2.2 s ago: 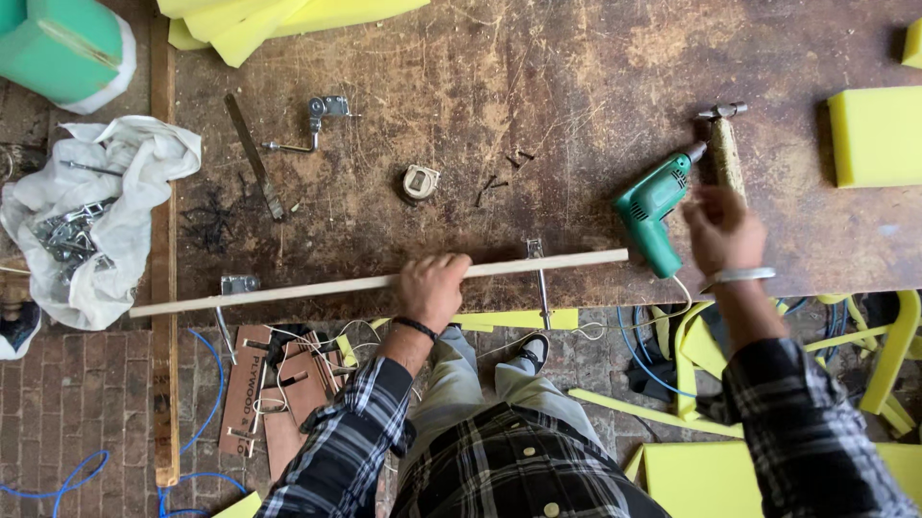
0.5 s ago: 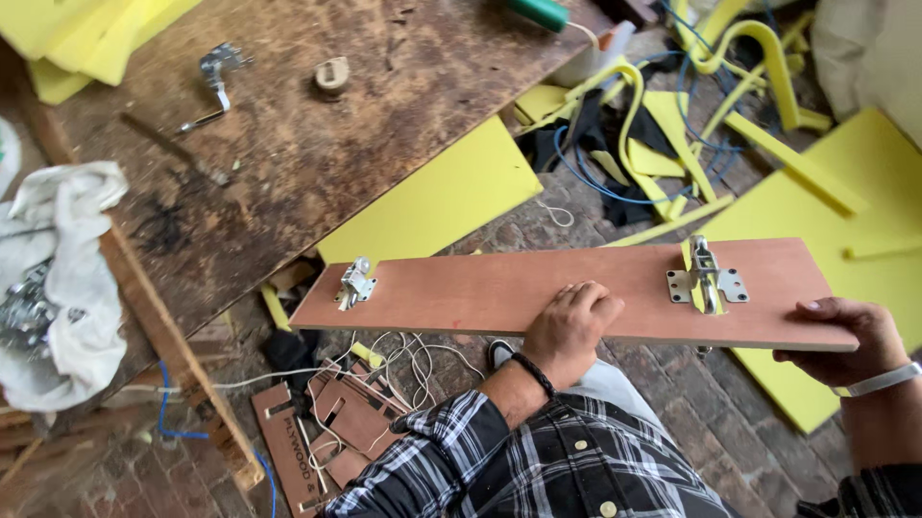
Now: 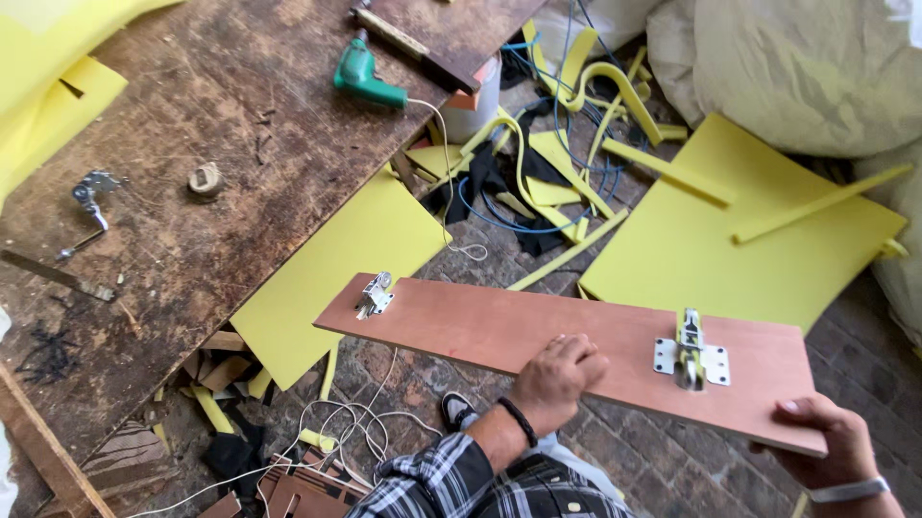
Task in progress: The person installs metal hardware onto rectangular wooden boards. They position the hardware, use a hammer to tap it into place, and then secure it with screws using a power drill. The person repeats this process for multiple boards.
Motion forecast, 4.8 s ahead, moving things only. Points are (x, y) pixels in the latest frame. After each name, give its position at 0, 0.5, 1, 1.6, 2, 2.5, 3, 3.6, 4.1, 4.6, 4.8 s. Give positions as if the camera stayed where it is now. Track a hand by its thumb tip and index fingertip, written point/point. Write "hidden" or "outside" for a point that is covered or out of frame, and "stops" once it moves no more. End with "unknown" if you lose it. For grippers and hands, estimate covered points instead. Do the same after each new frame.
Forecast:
plywood board with two fitted hinges: (555, 342) (439, 192) (377, 103) (323, 34) (315, 31) (297, 13) outside stops
green power drill: (360, 75) (360, 75) (360, 75) (360, 75) (360, 75) (336, 77) (336, 42) (342, 34) stops
small bunch of black screws: (264, 132) (264, 132) (264, 132) (264, 132) (264, 132) (264, 132) (264, 132) (264, 132) (236, 134) (231, 156) (210, 154)
left hand: (580, 377)/(596, 373) (494, 182)/(507, 177) (347, 9)/outside outside (294, 46)/(276, 45) (367, 104)/(326, 117) (365, 65)/(332, 77) (330, 202)/(327, 202) (305, 265)/(300, 266) (291, 257)/(290, 257) (287, 282)/(287, 284)
right hand: (794, 403)/(765, 396) (688, 178)/(661, 186) outside outside outside outside (367, 46)/(363, 41) (358, 134)/(344, 113) (255, 140)/(238, 129) (254, 173)/(245, 166) (239, 166)/(223, 153)

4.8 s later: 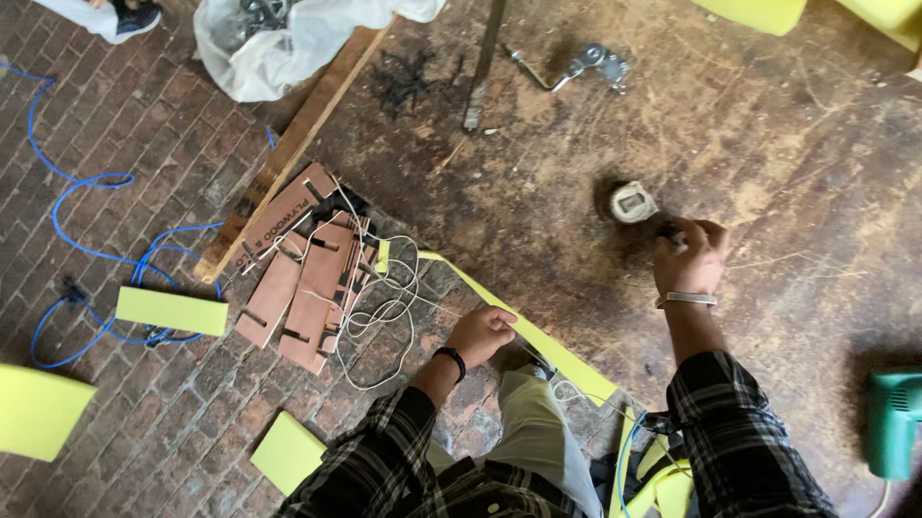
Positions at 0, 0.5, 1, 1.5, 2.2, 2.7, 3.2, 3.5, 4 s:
plain slotted plywood board: (318, 292) (318, 292) (318, 292) (317, 290) (242, 364) (204, 437) (387, 477) (555, 395) (794, 166)
slotted plywood board with black stripes: hidden hidden (327, 282) (340, 281) (270, 342) (258, 422) outside (741, 480) (904, 247)
small bunch of black screws: (671, 235) hidden hidden hidden hidden hidden (671, 264) stops
left hand: (511, 333)/(511, 322) (364, 377)/(373, 367) (309, 385)/(306, 379) (306, 340)/(293, 353) (245, 400)/(252, 395) (209, 473)/(217, 471) (289, 477)/(303, 466) (377, 414)/(391, 399) (651, 188)/(653, 177)
right hand: (663, 240)/(679, 221) (388, 338)/(385, 325) (357, 360)/(356, 359) (319, 329)/(332, 337) (265, 374)/(266, 382) (222, 461)/(226, 463) outside (435, 492)/(456, 442) (699, 237)/(716, 207)

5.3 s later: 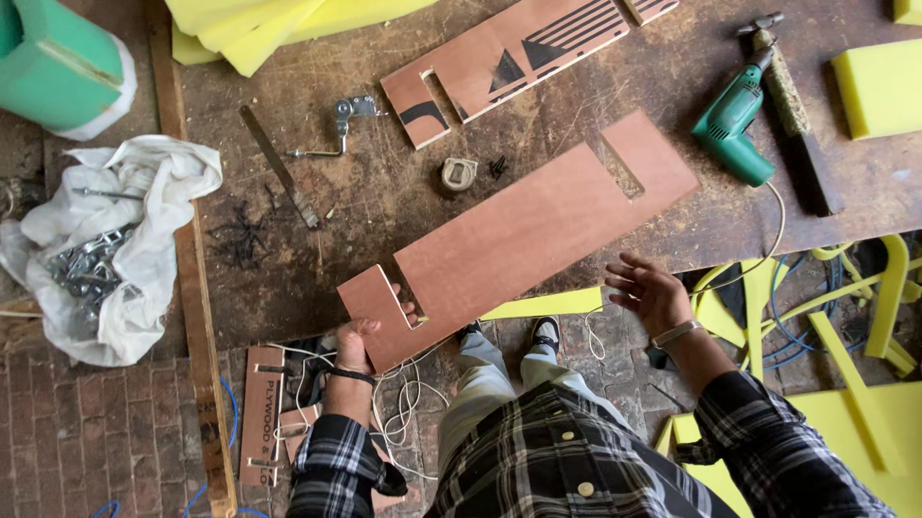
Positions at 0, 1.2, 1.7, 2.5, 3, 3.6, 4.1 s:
plain slotted plywood board: (519, 237) (542, 280) (542, 280) (542, 280) (542, 280) (542, 280) (554, 305)
metal hinge with rod: (349, 115) (349, 115) (369, 117) (333, 264) (388, 325) (393, 328) (414, 345)
left hand: (373, 325)/(396, 291) (248, 257)/(248, 248) (290, 252)/(296, 244) (354, 234)/(384, 232) (408, 339)/(423, 298) (399, 300)/(414, 302) (417, 316)/(435, 322)
right hand: (634, 278)/(622, 265) (359, 216)/(365, 213) (376, 150)/(403, 155) (406, 292)/(408, 300) (443, 314)/(456, 304) (496, 339)/(521, 347) (487, 348)/(493, 345)

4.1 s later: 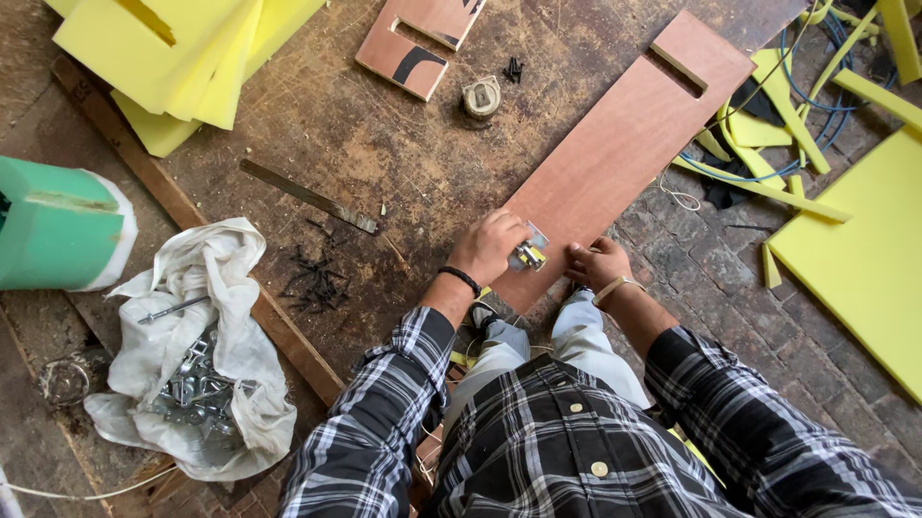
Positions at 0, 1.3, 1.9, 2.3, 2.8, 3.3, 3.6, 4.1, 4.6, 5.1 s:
plain slotted plywood board: (619, 158) (616, 158) (597, 163) stops
metal hinge with rod: (527, 250) (526, 248) (511, 240) (511, 240) (511, 240) (511, 240) (511, 240) (511, 240) (511, 240) (516, 251)
tape measure: (481, 98) (481, 98) (481, 98) (474, 93) (556, 134) (587, 244) (584, 311) (596, 322) (605, 316) (603, 316)
left hand: (504, 238)/(524, 232) (521, 260)/(526, 240) (528, 213)/(522, 186) (491, 124)/(465, 86) (555, 129)/(545, 131) (572, 253)/(559, 245) (562, 287)/(552, 295) (569, 298)/(560, 298) (527, 261)/(527, 262) (508, 258)/(483, 217)
right hand: (575, 244)/(576, 241) (568, 249)/(572, 243) (619, 202)/(622, 233) (586, 113)/(585, 115) (556, 135)/(534, 139) (584, 253)/(555, 222) (566, 300)/(562, 273) (564, 312)/(564, 287) (573, 296)/(569, 299) (582, 292)/(577, 303)

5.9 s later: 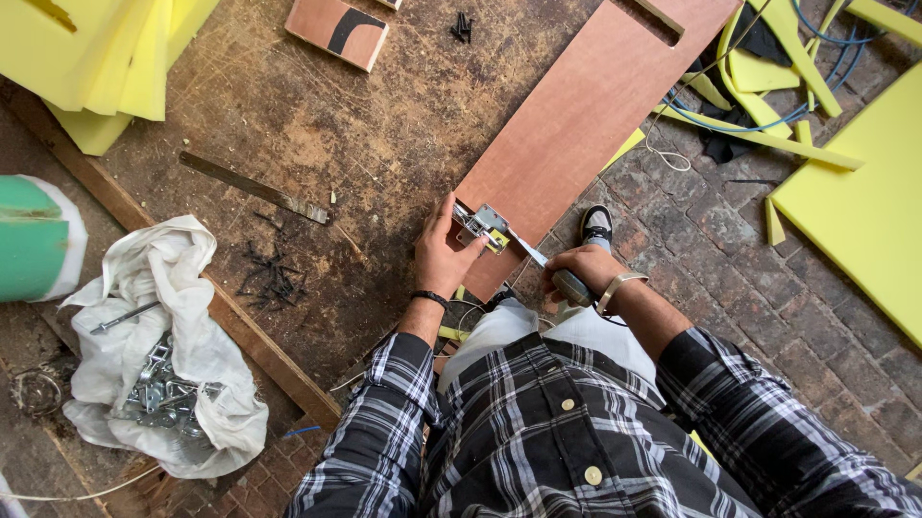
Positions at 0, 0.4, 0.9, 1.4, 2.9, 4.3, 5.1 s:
tape measure: (571, 286) (570, 285) (573, 285) (574, 285) (573, 283) (551, 310) (571, 222)
left hand: (483, 240)/(449, 192) (482, 238)/(449, 191) (483, 238)/(449, 192) (485, 238)/(450, 192) (483, 237)/(450, 193) (484, 237)/(451, 192) (535, 190)/(540, 180)
right hand: (553, 260)/(547, 271) (553, 259)/(548, 269) (554, 260)/(548, 267) (555, 260)/(548, 268) (554, 258)/(550, 268) (530, 284)/(525, 294) (569, 179)/(554, 171)

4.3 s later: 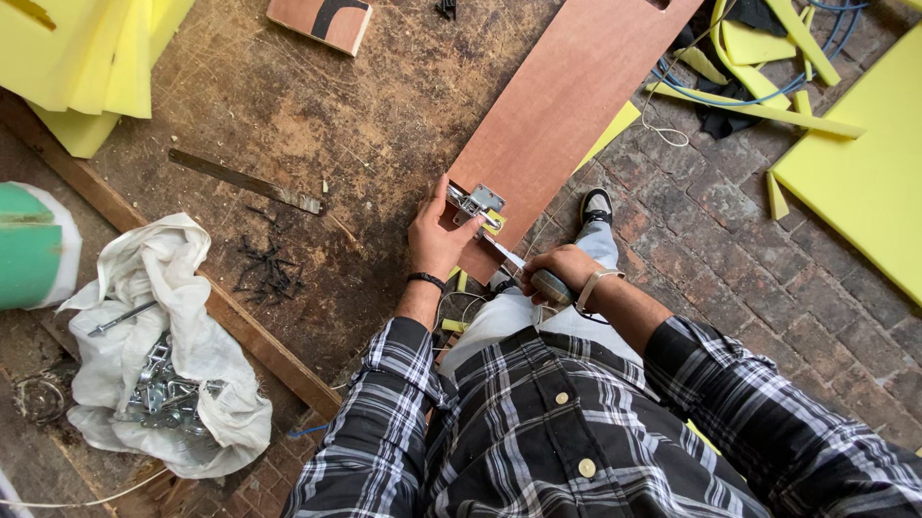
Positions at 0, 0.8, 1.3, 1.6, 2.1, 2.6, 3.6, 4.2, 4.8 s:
green power drill: hidden outside outside outside outside (584, 165) (599, 241) (585, 196) (553, 194)
metal hinge with rod: (478, 206) (464, 193) (464, 193) (464, 193) (464, 193) (464, 193) (464, 193) (473, 193) (475, 192)
tape measure: (550, 286) (566, 190) outside outside stops
small bunch of black screws: (447, 7) (447, 7) (447, 7) (437, 18) (422, 35) (416, 105) stops
single black screw: hidden hidden hidden hidden hidden (405, 127) (508, 212) (510, 191) (501, 194)
left hand: (480, 218)/(443, 174) (528, 164)/(534, 155) outside (448, 1)/outside (429, 70)/(421, 61) (404, 130)/(406, 124) (489, 209)/(504, 216) (495, 194)/(483, 172) (494, 192)/(486, 172)
right hand: (528, 263)/(524, 274) (562, 150)/(547, 144) outside outside outside (633, 234)/(627, 211) (676, 305)/(666, 280) (647, 255)/(674, 236) (640, 244)/(655, 220)

